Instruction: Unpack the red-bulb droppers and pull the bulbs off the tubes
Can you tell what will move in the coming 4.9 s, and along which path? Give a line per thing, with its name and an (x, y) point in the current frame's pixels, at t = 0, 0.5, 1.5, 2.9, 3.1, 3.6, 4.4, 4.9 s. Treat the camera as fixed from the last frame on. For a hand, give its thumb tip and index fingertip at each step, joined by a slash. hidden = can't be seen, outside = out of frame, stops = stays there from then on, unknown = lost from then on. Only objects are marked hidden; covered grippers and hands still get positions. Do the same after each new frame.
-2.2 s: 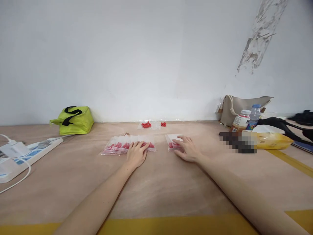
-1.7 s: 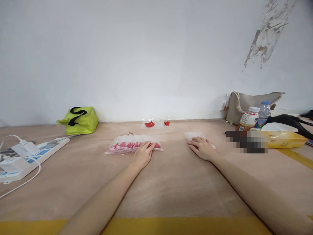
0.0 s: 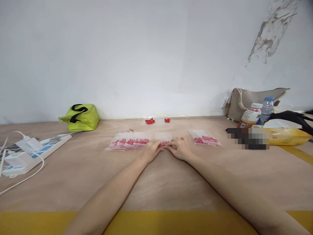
clear zip bag for droppers: (164, 138) (164, 138) (166, 142) (164, 146) stops
left hand: (164, 147)/(163, 147) (163, 147)/(164, 149) (167, 152)/(169, 152) (164, 153)/(165, 144) (163, 152)/(164, 143) (161, 148)/(164, 145) stops
right hand: (167, 146)/(166, 148) (166, 147)/(165, 148) (173, 145)/(172, 143) (172, 146)/(168, 143) (171, 148)/(167, 143) (169, 150)/(167, 144) (170, 149)/(167, 143) (175, 139)/(174, 138)

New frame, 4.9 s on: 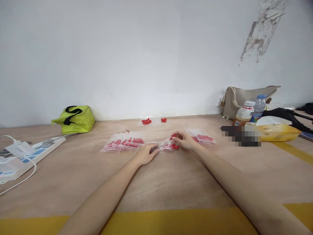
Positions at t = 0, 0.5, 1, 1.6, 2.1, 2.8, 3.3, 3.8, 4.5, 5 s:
bunch of red-bulb droppers: (172, 144) (174, 145) (188, 129) (180, 138) (179, 140) (182, 139) stops
bunch of red-bulb droppers: hidden hidden hidden hidden hidden (165, 150) (167, 152) (180, 134) (174, 139) (174, 141)
right hand: (172, 139)/(171, 138) (175, 153)/(172, 144) (190, 127)/(193, 127) (178, 140)/(181, 140) (178, 143)/(180, 141) (172, 148)/(169, 149) (170, 155)/(171, 152) (186, 130)/(185, 129) (173, 146)/(169, 145) (170, 148)/(174, 151)

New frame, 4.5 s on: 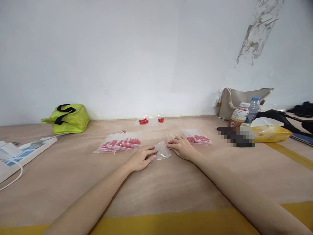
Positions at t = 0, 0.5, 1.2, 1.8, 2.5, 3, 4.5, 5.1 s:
clear zip bag for droppers: (160, 151) (160, 151) (161, 138) (194, 133) (197, 132) stops
clear zip bag for droppers: hidden (136, 138) (136, 138) (135, 139) (155, 139) stops
left hand: (155, 156)/(159, 151) (155, 156)/(159, 149) (142, 144)/(143, 139) (134, 143)/(137, 142) (157, 145)/(158, 147) (157, 147)/(156, 149) (159, 146)/(161, 148) (156, 143)/(158, 145)
right hand: (170, 147)/(166, 146) (167, 149)/(171, 153) (173, 137)/(177, 136) (208, 132)/(202, 130) (167, 145)/(164, 144) (164, 147)/(162, 148) (161, 147)/(160, 149) (160, 151)/(160, 151)

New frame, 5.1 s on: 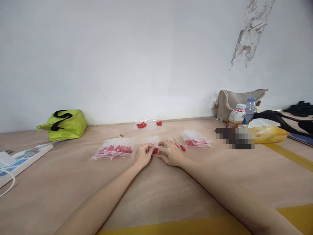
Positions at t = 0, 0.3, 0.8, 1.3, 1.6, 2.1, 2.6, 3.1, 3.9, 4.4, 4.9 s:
clear zip bag for droppers: (153, 145) (153, 145) (154, 153) (150, 157) stops
bunch of red-bulb droppers: hidden hidden hidden hidden hidden hidden hidden (156, 155) (162, 148) (182, 130) (175, 142)
left hand: (154, 147)/(156, 149) (155, 149)/(158, 148) (149, 148)/(153, 144) (148, 162)/(149, 152) (147, 164)/(147, 152) (147, 164)/(147, 153) (146, 164)/(148, 154) (147, 163)/(147, 154) (145, 163)/(145, 153) (146, 164)/(148, 153) (147, 166)/(150, 155)
right hand: (159, 156)/(158, 155) (160, 150)/(156, 149) (164, 153)/(157, 147) (159, 156)/(156, 152) (155, 159)/(154, 155) (157, 156)/(155, 156) (157, 158)/(153, 157) (158, 156)/(157, 156) (160, 148)/(161, 148) (184, 130)/(181, 130) (171, 147)/(169, 144)

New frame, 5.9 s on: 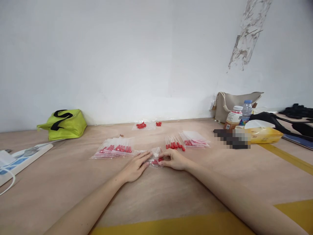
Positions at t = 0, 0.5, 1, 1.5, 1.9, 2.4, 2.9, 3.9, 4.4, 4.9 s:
clear zip bag for droppers: (194, 136) (194, 136) (194, 136) (194, 136) (194, 136) (194, 136) (192, 135) (142, 152) (142, 160) (167, 128)
clear zip bag for droppers: (152, 158) (152, 157) (153, 158) (153, 158) (151, 160) (149, 163) (145, 162) (144, 166) (143, 164) (168, 130)
bunch of red-bulb droppers: (156, 161) (158, 160) (160, 157) (162, 151) (169, 130) (162, 146) stops
left hand: (149, 163)/(154, 154) (149, 164)/(153, 152) (148, 164)/(148, 165) (147, 165)/(149, 159) (145, 169)/(154, 163) (147, 168)/(151, 167) (150, 170)/(156, 162) (130, 138)/(131, 144) (133, 162)/(128, 156) (135, 141)/(131, 144)
right hand: (160, 164)/(156, 159) (160, 163)/(161, 158) (161, 159)/(160, 161) (166, 148)/(169, 146) (170, 132)/(168, 130) (164, 149)/(161, 151) (182, 138)/(179, 133) (160, 156)/(153, 158) (149, 162)/(151, 154) (173, 129)/(173, 131)

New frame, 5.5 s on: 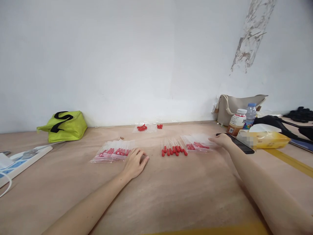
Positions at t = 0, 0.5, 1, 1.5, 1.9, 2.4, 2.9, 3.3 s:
clear zip bag for droppers: (199, 144) (197, 144) (171, 131) (149, 148) (150, 149) (148, 150) (148, 152) (147, 155)
left hand: (148, 157)/(146, 157) (147, 158)/(146, 157) (145, 154)/(145, 150) (149, 158)/(151, 156) (149, 156)/(149, 158) (149, 157)/(146, 160) (148, 157)/(150, 160) (142, 151)/(142, 153)

